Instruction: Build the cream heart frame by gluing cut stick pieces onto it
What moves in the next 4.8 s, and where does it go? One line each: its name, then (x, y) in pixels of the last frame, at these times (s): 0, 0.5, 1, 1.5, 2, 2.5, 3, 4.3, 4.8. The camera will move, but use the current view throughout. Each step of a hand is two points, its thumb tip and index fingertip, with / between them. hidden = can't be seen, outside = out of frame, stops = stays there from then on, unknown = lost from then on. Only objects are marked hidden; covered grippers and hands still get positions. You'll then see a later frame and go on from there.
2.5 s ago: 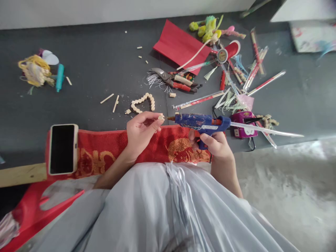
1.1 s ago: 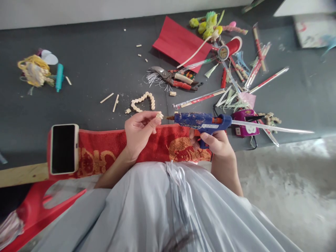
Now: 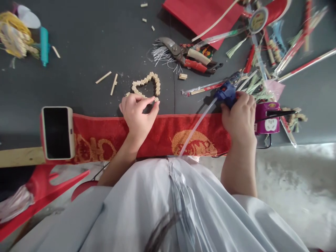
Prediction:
cream stick heart frame: (147, 85) (147, 85) (147, 81) (148, 77) (148, 76) (147, 77) (147, 78) (147, 80) (147, 81)
right hand: (222, 108)/(232, 95) (199, 99)/(197, 85) (164, 92)/(154, 90) (162, 91)/(155, 93) (164, 90)/(155, 94) (161, 90)/(157, 95) (162, 90)/(158, 96) (160, 88)/(157, 96) (167, 83)/(158, 83)

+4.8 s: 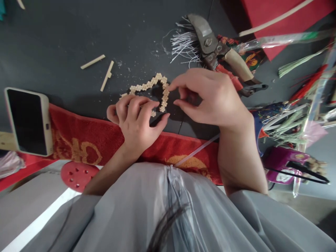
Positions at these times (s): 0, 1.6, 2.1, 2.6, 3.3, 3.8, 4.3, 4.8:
left hand: (161, 115)/(158, 107) (159, 114)/(157, 116) (160, 114)/(160, 116) (159, 114)/(158, 114) (149, 115)/(150, 107) (132, 122)/(128, 94) (129, 123)/(125, 95) (130, 123)/(128, 98)
right hand: (179, 99)/(167, 96) (173, 101)/(165, 107) unknown

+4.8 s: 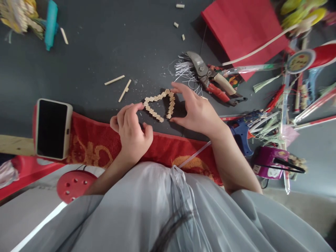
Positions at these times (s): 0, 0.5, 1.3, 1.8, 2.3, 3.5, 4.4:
left hand: (143, 127)/(143, 106) (143, 124)/(145, 105) (143, 121)/(145, 104) (148, 124)/(159, 114) (153, 122)/(160, 115) (154, 122)/(161, 118) (135, 125)/(146, 125)
right hand: (171, 117)/(170, 84) (177, 119)/(175, 87) (177, 115)/(175, 89) (176, 124)/(177, 127) (174, 127)/(167, 122) (171, 127)/(164, 122) (180, 135)/(175, 136)

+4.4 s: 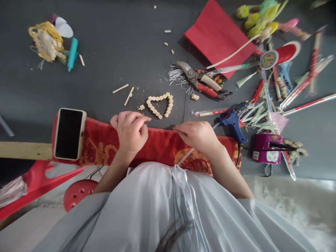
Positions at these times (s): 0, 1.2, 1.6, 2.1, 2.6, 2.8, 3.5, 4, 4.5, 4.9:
small cream stick piece: (141, 108) (141, 108) (141, 108) (145, 114) (149, 121) (159, 127) (178, 127) (189, 146) (190, 149) (199, 133)
red-handled pruning shears: (198, 80) (198, 80) (198, 80) (198, 80) (198, 80) (198, 80) (198, 80) (196, 78) (195, 77) (201, 96)
left hand: (140, 123)/(150, 122) (134, 133)/(145, 131) (134, 129)/(142, 126) (141, 109)/(142, 109) (149, 121)/(149, 120) (162, 129)/(157, 126) (177, 129)/(179, 128) (186, 148)/(188, 147) (189, 151)/(189, 149) (204, 138)/(196, 133)
right hand: (180, 130)/(175, 132) (174, 135)/(171, 137) (173, 135)/(170, 137) (172, 135)/(169, 137) (170, 133)/(168, 134) (165, 133)/(166, 126) (185, 127)/(183, 124) (213, 80)/(217, 80) (210, 82)/(214, 87) (215, 109)/(215, 112)

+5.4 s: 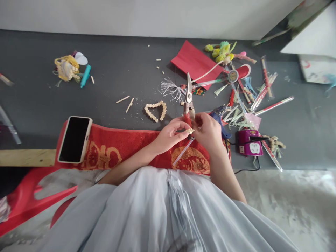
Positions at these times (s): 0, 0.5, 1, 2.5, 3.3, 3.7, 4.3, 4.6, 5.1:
small cream stick piece: (191, 131) (178, 128) (156, 105) (165, 119) (159, 99) (157, 97) stops
red-handled pruning shears: (188, 105) (186, 117) (172, 127) (173, 119) (173, 129) (172, 129) (170, 130) stops
left hand: (192, 132)/(188, 133) (178, 130)/(176, 129) (158, 108)/(156, 105) (169, 117)/(164, 121) (158, 102)/(157, 99) (156, 102)/(156, 95) (158, 99)/(153, 96) (156, 101)/(152, 97) (153, 104)/(155, 97)
right hand: (192, 122)/(193, 122) (183, 130)/(182, 128) (179, 136)/(178, 137) (181, 130)/(179, 129) (174, 137)/(173, 135) (173, 139)/(172, 136) (173, 141)/(171, 138) (172, 140)/(171, 138) (171, 141)/(168, 139)

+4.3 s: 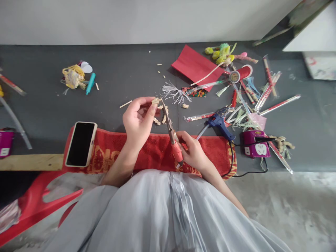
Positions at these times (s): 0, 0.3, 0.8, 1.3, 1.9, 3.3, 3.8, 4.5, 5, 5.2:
small cream stick piece: (156, 102) (156, 101) (157, 103) (152, 106) (149, 108) (147, 107) (147, 80) (127, 55) (143, 16) (146, 20)
red-handled pruning shears: (172, 133) (171, 133) (171, 135) (170, 133) (169, 134) (167, 130) (168, 111) (159, 88) (156, 61) (158, 62)
left hand: (160, 104)/(155, 101) (158, 106)/(154, 101) (155, 109)/(157, 102) (152, 108)/(151, 106) (149, 111)/(148, 107) (148, 109)/(147, 118) (151, 80)/(152, 93) (131, 54)/(133, 76) (172, 73)/(166, 77) (172, 75)/(170, 79)
right hand: (176, 143)/(174, 141) (175, 143)/(174, 141) (173, 144)/(171, 142) (178, 138)/(172, 149) (169, 148)/(168, 137) (170, 150)/(171, 134) (169, 133)/(171, 118) (166, 110)/(167, 95) (158, 81)/(154, 84) (157, 87)/(154, 88)

